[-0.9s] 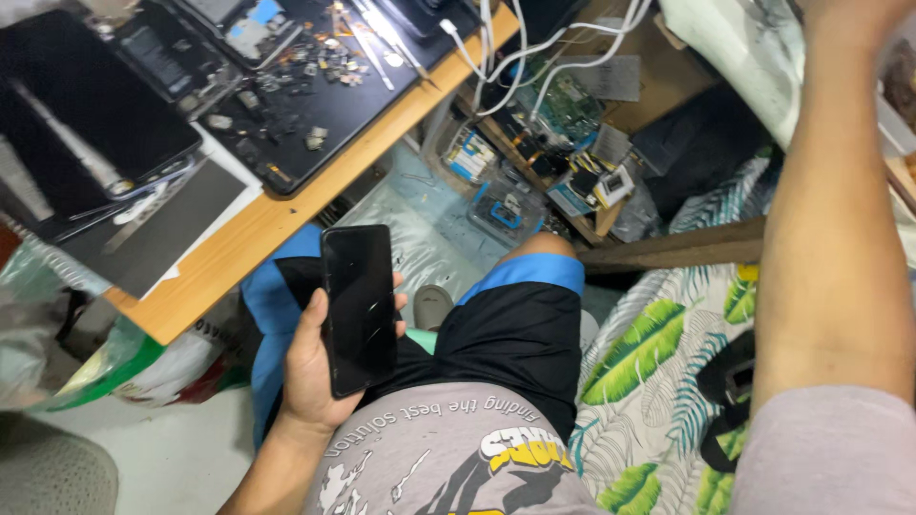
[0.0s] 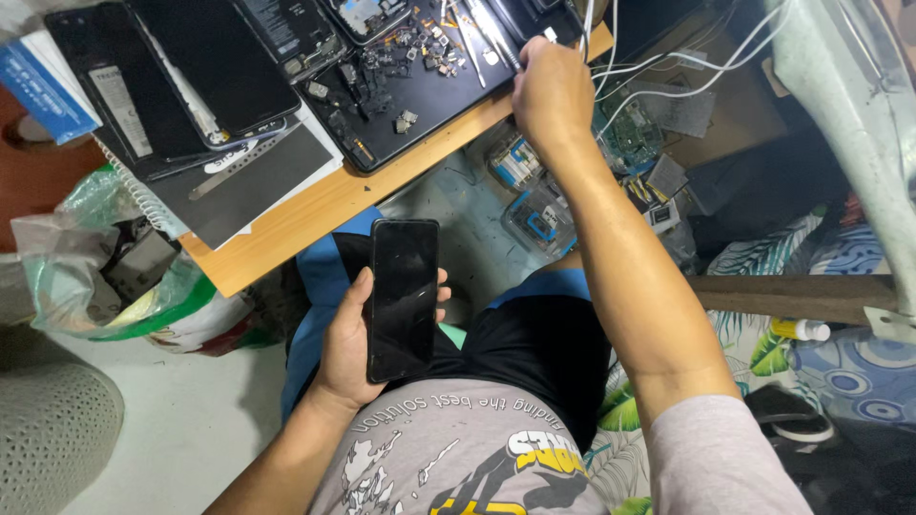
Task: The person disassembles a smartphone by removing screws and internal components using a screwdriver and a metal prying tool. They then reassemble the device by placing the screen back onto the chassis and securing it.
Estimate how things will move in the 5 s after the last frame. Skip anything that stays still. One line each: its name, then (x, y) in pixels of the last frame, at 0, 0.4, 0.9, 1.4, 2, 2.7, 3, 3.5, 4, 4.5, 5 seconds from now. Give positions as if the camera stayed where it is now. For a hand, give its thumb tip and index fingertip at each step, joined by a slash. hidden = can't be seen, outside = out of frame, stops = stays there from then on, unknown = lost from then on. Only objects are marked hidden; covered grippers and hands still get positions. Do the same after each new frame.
black smartphone: (404, 299) (396, 299) (421, 314) (437, 327) (435, 331) (435, 332) (440, 330) (445, 325) stops
silver metal prying knife: (491, 29) (502, 49) (583, 271) (584, 264) (581, 274) (570, 250) (562, 252) (565, 255) (560, 249) (557, 257) (561, 272)
left hand: (363, 270)/(426, 262) (352, 268)/(419, 255) (377, 277)/(449, 279) (396, 287)/(466, 294) (394, 290)/(465, 299) (399, 293)/(456, 301) (442, 327)/(413, 263) (482, 331)/(462, 267) (489, 313)/(460, 270) (483, 310)/(457, 269) (477, 309)/(449, 268)
right hand: (520, 76)/(527, 63) (529, 105)/(535, 92) (523, 265)/(518, 253) (511, 273)/(519, 260) (506, 281)/(514, 271) (506, 270)/(510, 260) (503, 268)/(506, 259) (504, 272)/(508, 262) (500, 267)/(501, 262) (493, 277)/(496, 267) (495, 282)/(501, 271)

